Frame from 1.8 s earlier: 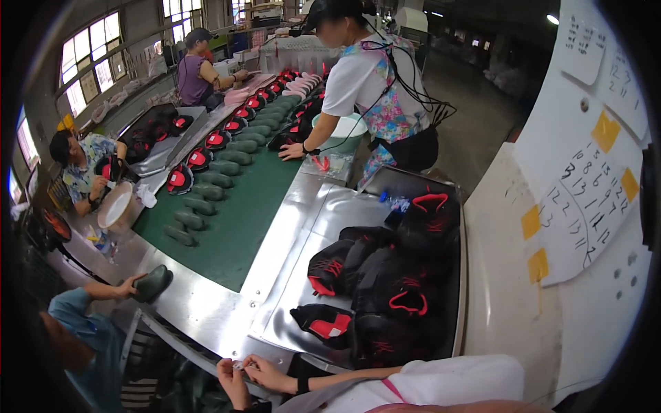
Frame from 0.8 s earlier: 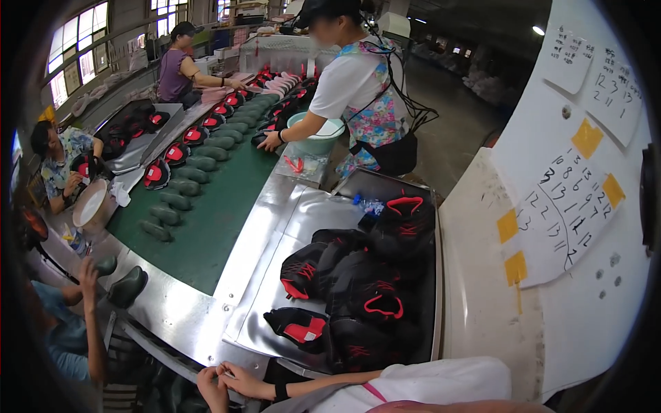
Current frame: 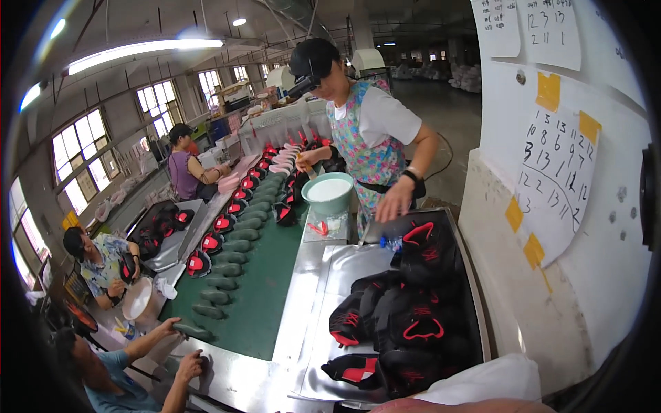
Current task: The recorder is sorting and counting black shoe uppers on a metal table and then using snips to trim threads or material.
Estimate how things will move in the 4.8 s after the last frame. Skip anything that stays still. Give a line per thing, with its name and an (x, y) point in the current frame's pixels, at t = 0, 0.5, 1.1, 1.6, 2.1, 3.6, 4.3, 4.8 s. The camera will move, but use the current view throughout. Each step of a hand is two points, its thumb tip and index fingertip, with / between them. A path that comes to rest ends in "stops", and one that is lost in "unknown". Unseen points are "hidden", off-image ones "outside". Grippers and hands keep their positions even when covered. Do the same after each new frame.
small white scrap of material: hidden hidden outside (283, 412) outside hidden outside outside
left hand: (268, 390)/(269, 385) outside/(273, 408) outside outside outside outside outside outside

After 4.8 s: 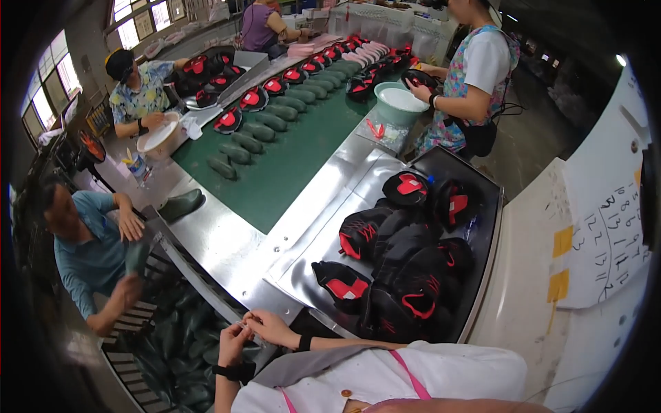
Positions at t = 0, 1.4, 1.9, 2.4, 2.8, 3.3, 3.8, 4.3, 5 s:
small white scrap of material: (244, 325) (244, 316) (234, 309) (247, 307) (244, 314) hidden hidden hidden hidden
left hand: (250, 329)/(253, 328) (245, 321)/(248, 323) (231, 311)/(238, 312) (236, 315)/(244, 322) (239, 319)/(247, 327) (249, 332)/(247, 329) (245, 324)/(248, 322) (249, 327)/(248, 327) (256, 340)/(260, 348)
right hand: (248, 321)/(247, 323) (246, 316)/(244, 311) (248, 312)/(243, 310) (249, 313)/(248, 297) (244, 320)/(243, 312) (250, 315)/(249, 319) (246, 325)/(248, 322) (252, 331)/(255, 333) (249, 329)/(250, 326)

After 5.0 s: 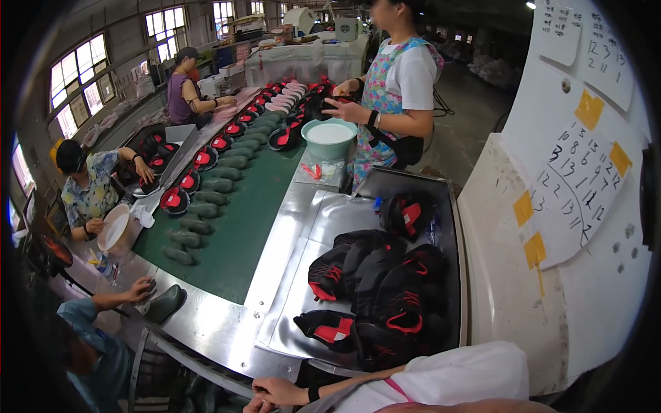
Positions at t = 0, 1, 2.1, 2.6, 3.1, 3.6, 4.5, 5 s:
left hand: (268, 401)/(275, 407) (255, 391)/(261, 392) (252, 391)/(261, 394) (256, 391)/(260, 389) (263, 395)/(259, 390) (262, 400)/(259, 400) (257, 397)/(260, 393) (259, 395)/(259, 395)

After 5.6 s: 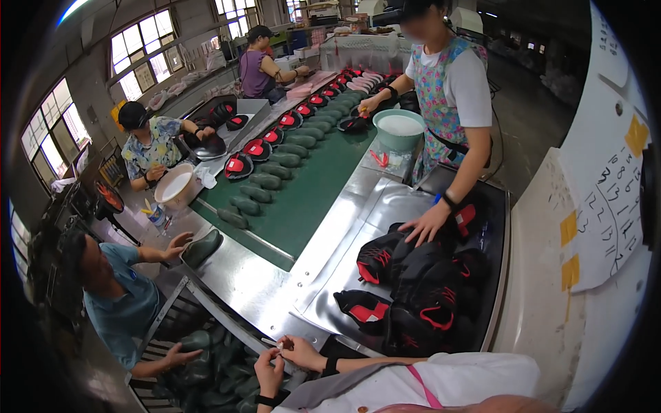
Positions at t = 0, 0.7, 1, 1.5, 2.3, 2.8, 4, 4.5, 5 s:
small white scrap of material: (278, 347) (279, 351) (273, 352) (272, 352) (272, 338) (275, 344) (272, 332) (274, 338) (276, 320)
black thread snips: hidden hidden hidden hidden hidden (292, 342) (297, 336) (298, 336) (299, 325)
left hand: (279, 358)/(278, 352) (277, 357)/(277, 354) (276, 357)/(273, 356) (273, 356)/(270, 353) (279, 346)/(283, 347) (276, 347)/(274, 347) (269, 339)/(267, 334) (270, 340)/(271, 342) (270, 318)/(268, 320)
right hand: (281, 351)/(279, 346) (278, 355)/(274, 347) (278, 355)/(275, 349) (277, 349)/(272, 347) (276, 344)/(277, 346) (281, 347)/(286, 350) (283, 336)/(288, 338) (286, 339)/(288, 340) (287, 323)/(289, 328)

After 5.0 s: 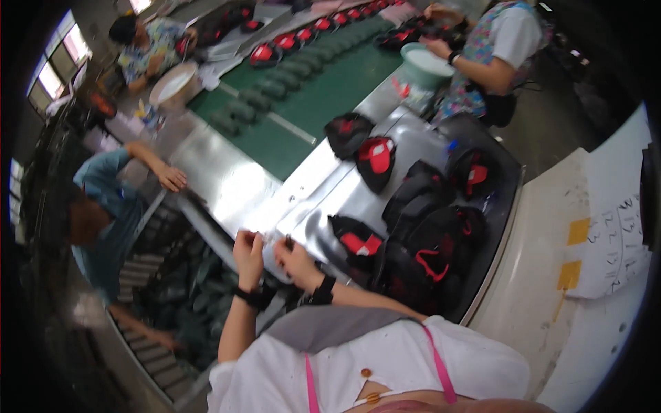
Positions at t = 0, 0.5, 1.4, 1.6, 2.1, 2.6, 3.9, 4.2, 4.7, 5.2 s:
small white scrap of material: (264, 239) (269, 236) (268, 233) (270, 232) (263, 238) (272, 244) (262, 254) (260, 250) (257, 252) (265, 261)
left hand: (259, 235)/(256, 237) (264, 238)/(257, 236) (268, 239)/(258, 232) (270, 240)/(259, 232) (271, 246)/(242, 219) (276, 250)/(258, 220) (273, 248)/(273, 245) (270, 245)/(272, 242) (271, 247)/(271, 245) (273, 257)/(272, 252)
right hand: (276, 244)/(277, 250) (279, 251)/(283, 243) (283, 242)/(272, 252) (284, 240)/(273, 251) (290, 237)/(283, 255) (291, 236)/(281, 259) (288, 238)/(282, 258) (287, 241)/(282, 260) (284, 244)/(281, 262) (288, 247)/(277, 265)

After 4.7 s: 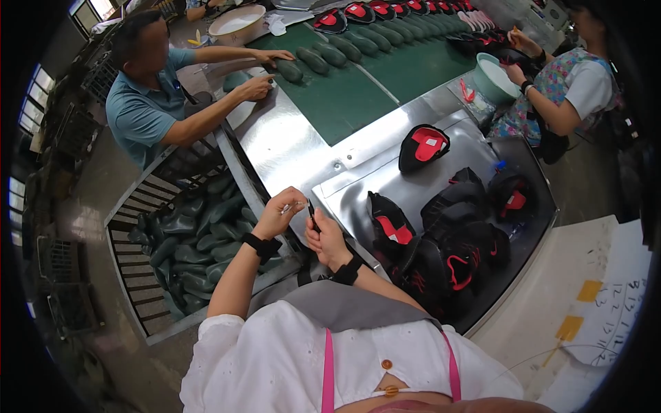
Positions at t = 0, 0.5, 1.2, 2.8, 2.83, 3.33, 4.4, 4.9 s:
small white scrap of material: (286, 209) (292, 219) (298, 213) hidden hidden hidden (301, 218) hidden
black thread snips: (313, 217) (311, 222) (314, 213) (318, 207) (319, 208) (325, 207) (323, 218) (327, 216)
left hand: (303, 207)/(304, 205) (301, 218)/(302, 212) (310, 210)/(310, 208) (296, 202)/(296, 196) (297, 202)/(296, 196) (280, 183)/(280, 189) (304, 222)/(304, 215) (308, 221)/(307, 216)
right hand: (318, 208)/(310, 226) (320, 212)/(303, 227) (322, 205)/(310, 223) (307, 205)/(301, 210) (308, 204)/(302, 210) (317, 205)/(312, 215) (311, 218)/(310, 221) (317, 212)/(312, 224)

